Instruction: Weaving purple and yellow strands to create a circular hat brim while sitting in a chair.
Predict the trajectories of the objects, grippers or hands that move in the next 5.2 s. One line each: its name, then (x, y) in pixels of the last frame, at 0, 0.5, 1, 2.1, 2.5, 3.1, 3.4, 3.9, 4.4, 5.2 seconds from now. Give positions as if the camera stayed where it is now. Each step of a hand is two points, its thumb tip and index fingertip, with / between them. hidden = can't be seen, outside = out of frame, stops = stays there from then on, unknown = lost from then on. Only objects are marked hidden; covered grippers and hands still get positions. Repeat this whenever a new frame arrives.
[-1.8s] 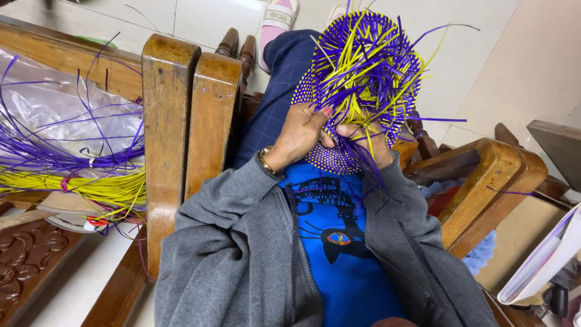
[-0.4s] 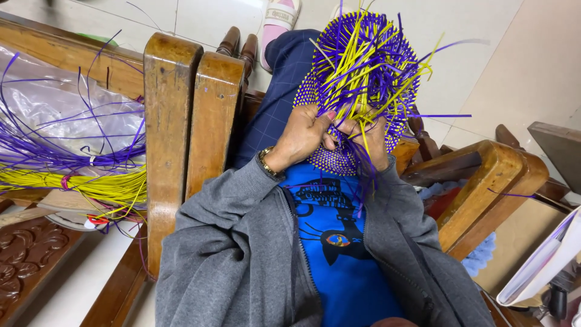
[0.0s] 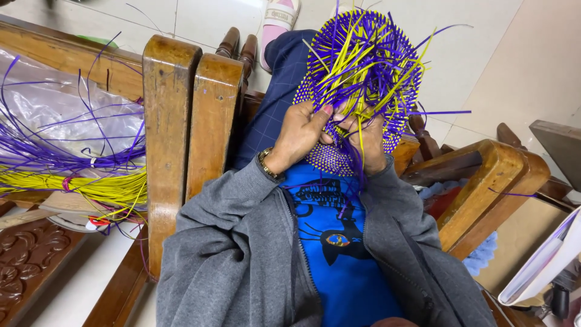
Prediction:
left hand: (329, 106)/(331, 117) (325, 107)/(328, 120) (319, 103)/(326, 106) (322, 107)/(328, 112) (324, 107)/(329, 114) (324, 109)/(329, 117) (324, 109)/(327, 119) stops
right hand: (334, 112)/(338, 111) (336, 108)/(338, 115) (330, 110)/(335, 110) (342, 117)/(344, 115) (326, 119)/(330, 112) (341, 110)/(342, 104) (342, 105)/(346, 94) (330, 111)/(335, 106) (339, 112)/(341, 112) (329, 113)/(330, 108)

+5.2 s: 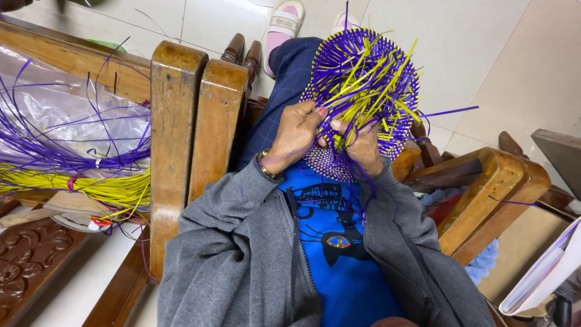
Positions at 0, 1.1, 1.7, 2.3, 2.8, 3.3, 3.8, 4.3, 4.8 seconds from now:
right hand: (332, 118)/(334, 114) (330, 121)/(334, 117) (338, 123)/(342, 113) (333, 122)/(337, 119) (332, 118)/(337, 113) (333, 122)/(337, 115) (337, 133)/(339, 127) (332, 122)/(338, 114) (334, 119)/(338, 113)

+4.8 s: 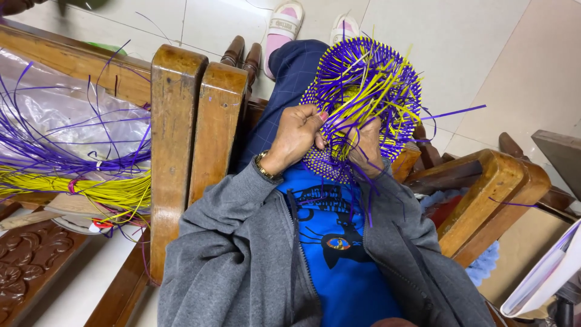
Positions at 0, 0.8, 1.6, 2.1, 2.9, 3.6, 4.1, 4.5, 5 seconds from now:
left hand: (323, 114)/(325, 128) (321, 115)/(322, 129) (318, 111)/(322, 123) (310, 111)/(315, 117) (323, 138)/(323, 109) (308, 141)/(314, 110) (310, 145)/(312, 126) (309, 144)/(312, 130) (309, 143)/(312, 131)
right hand: (333, 121)/(337, 115) (330, 124)/(335, 119) (323, 121)/(329, 116) (330, 118)/(330, 115) (345, 100)/(346, 109) (355, 91)/(356, 95) (329, 133)/(330, 120) (327, 132)/(327, 134) (324, 134)/(331, 132)

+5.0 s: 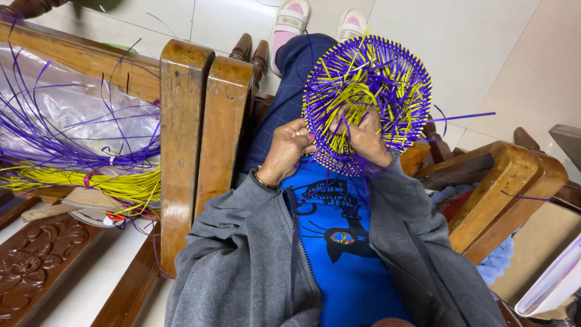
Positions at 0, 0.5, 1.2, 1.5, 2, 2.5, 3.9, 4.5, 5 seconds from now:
purple and yellow woven hat: (367, 102) (365, 103) (363, 104) (363, 103) (362, 104) (361, 103) (365, 106) (383, 110) (394, 122)
left hand: (314, 136)/(317, 124) (308, 129)/(313, 128) (310, 130)/(311, 130) (308, 127)/(312, 130) (310, 129)/(312, 131) (311, 129)/(312, 131) (316, 143)/(319, 123) (342, 105)/(342, 98) (364, 126)/(365, 113)
right hand: (329, 126)/(336, 123) (327, 121)/(327, 121) (331, 121)/(327, 116) (327, 122)/(326, 126) (328, 127)/(325, 127) (314, 124)/(322, 124) (485, 137)/(497, 121) (447, 109)/(441, 98) (428, 123)/(432, 106)

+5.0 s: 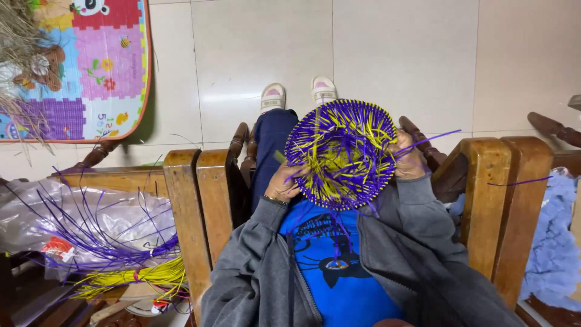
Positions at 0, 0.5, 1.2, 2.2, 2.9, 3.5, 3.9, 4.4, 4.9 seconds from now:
purple and yellow woven hat: (342, 154) (348, 149) (348, 159) (347, 170) (345, 161) (340, 126) (337, 127) (336, 134) (354, 130)
left hand: (314, 166)/(312, 156) (305, 150)/(310, 140) (301, 149)/(298, 128) (307, 167)/(301, 161) (305, 155)/(306, 146) (297, 119)/(301, 107) (285, 110)/(293, 106) (276, 139)/(296, 127) (269, 125)/(299, 121)
right hand: (375, 145)/(374, 131) (389, 140)/(386, 130) (394, 151)/(391, 138) (397, 159)/(388, 149) (391, 147)/(385, 133) (412, 127)/(362, 95) (383, 103)/(373, 98) (386, 136)/(389, 123) (403, 125)/(406, 124)

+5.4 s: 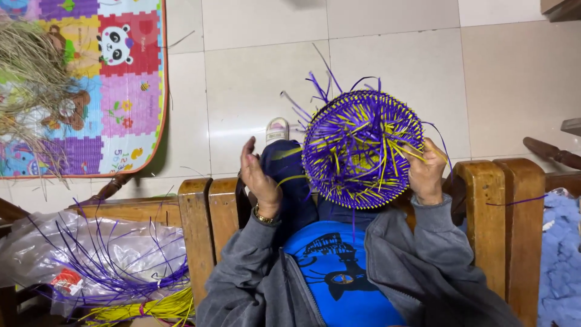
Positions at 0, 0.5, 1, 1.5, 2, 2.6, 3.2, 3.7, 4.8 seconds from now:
purple and yellow woven hat: (361, 150) (348, 146) (338, 141) (347, 163) (344, 176) (342, 177) (343, 158) (335, 163) (345, 163)
left hand: (248, 155)/(252, 140) (307, 153)/(307, 145) (299, 142)/(304, 145) (264, 150)/(246, 127) (307, 146)/(307, 129) (314, 150)/(318, 143) (299, 142)/(308, 153) (305, 171)/(308, 166) (321, 189)/(323, 182)
right hand: (408, 147)/(408, 143) (388, 145)/(385, 138) (380, 142)/(377, 136) (387, 153)/(389, 146) (385, 159)/(386, 154) (380, 159)/(381, 153) (374, 194)/(387, 180) (372, 182)/(374, 183) (321, 188)/(323, 182)

